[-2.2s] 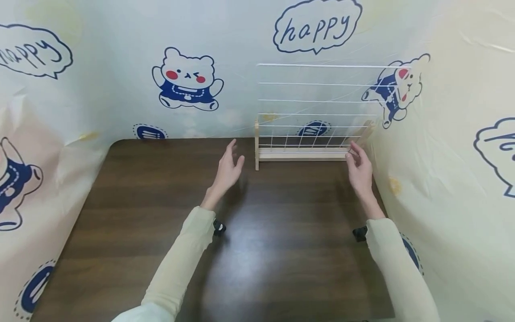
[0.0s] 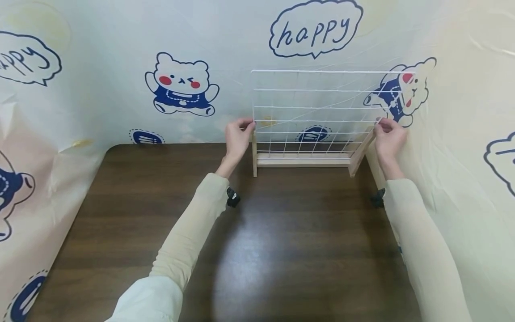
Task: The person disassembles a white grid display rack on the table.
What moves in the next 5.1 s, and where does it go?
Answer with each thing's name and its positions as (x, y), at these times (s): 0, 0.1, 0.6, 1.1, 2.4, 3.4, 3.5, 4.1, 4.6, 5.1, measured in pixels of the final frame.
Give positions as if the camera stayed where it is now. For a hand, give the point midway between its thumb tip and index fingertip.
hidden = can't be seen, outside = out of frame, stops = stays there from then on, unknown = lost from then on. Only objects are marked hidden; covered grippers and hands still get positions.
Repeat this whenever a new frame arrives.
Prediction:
white wire grid panel: (316, 118) (316, 118) (316, 118) (317, 118) (318, 115) (316, 114) (316, 113) (318, 108) (319, 104) (321, 98)
left hand: (247, 121) (247, 121) (247, 122) (247, 122) (247, 119) (245, 118) (246, 118) (246, 114) (246, 110) (245, 104)
right hand: (372, 120) (372, 121) (371, 122) (370, 122) (373, 121) (370, 121) (371, 121) (373, 116) (378, 110) (382, 104)

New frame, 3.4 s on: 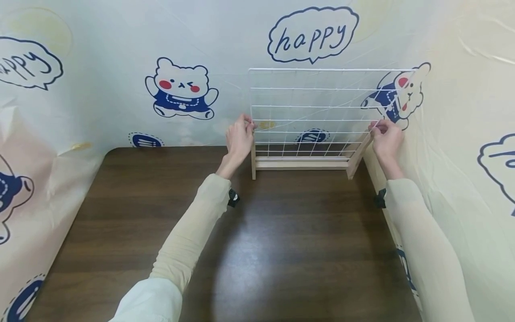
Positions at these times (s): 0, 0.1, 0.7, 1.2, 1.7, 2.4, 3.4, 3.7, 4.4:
white wire grid panel: (314, 117) (314, 117) (315, 112) (317, 107) (319, 102) (321, 97) (323, 90) (323, 88) (325, 85)
left hand: (244, 121) (245, 121) (245, 118) (245, 113) (244, 108) (244, 104) (243, 96) (243, 94) (242, 89)
right hand: (367, 124) (368, 124) (370, 119) (375, 113) (379, 108) (382, 105) (388, 98) (390, 97) (392, 95)

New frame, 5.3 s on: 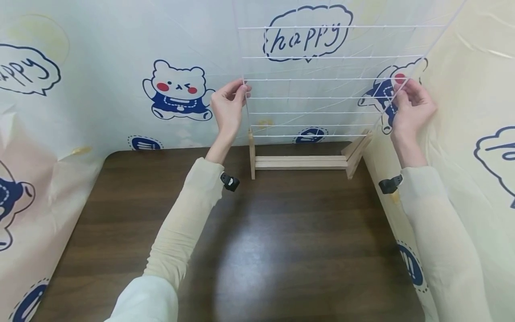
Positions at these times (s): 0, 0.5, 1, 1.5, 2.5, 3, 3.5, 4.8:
white wire grid panel: (323, 76) (325, 72) (326, 70) (326, 72) (327, 68) (322, 77) (312, 95) (282, 136)
left hand: (237, 82) (237, 78) (236, 75) (239, 77) (237, 73) (233, 81) (224, 97) (202, 140)
right hand: (393, 84) (400, 80) (404, 79) (402, 80) (407, 76) (397, 86) (384, 103) (342, 141)

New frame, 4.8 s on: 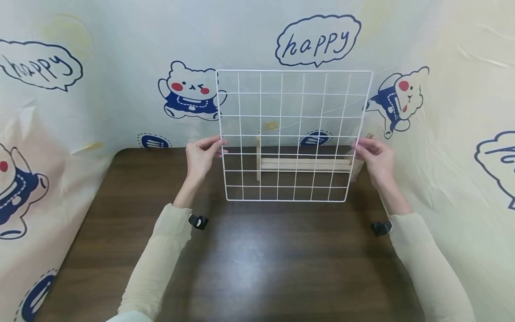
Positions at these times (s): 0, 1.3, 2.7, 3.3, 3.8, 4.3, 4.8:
white wire grid panel: (291, 137) (250, 163) (231, 168) (219, 172) (207, 174) (192, 177) (189, 179)
left hand: (214, 138) (178, 163) (160, 168) (147, 170) (135, 174) (121, 177) (122, 180)
right hand: (348, 143) (305, 159) (287, 166) (275, 173) (263, 174) (248, 174) (241, 178)

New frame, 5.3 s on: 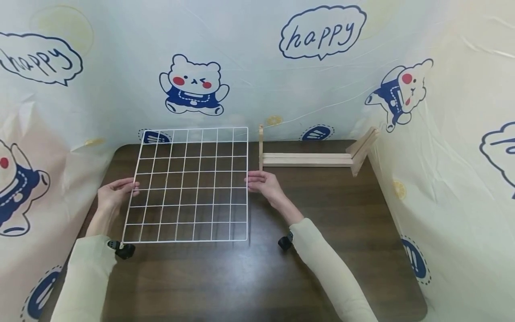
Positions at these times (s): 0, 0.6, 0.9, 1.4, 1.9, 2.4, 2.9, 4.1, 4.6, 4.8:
white wire grid panel: (191, 181) (196, 186) (197, 187) stops
left hand: (127, 182) (135, 187) (138, 188) (138, 190) stops

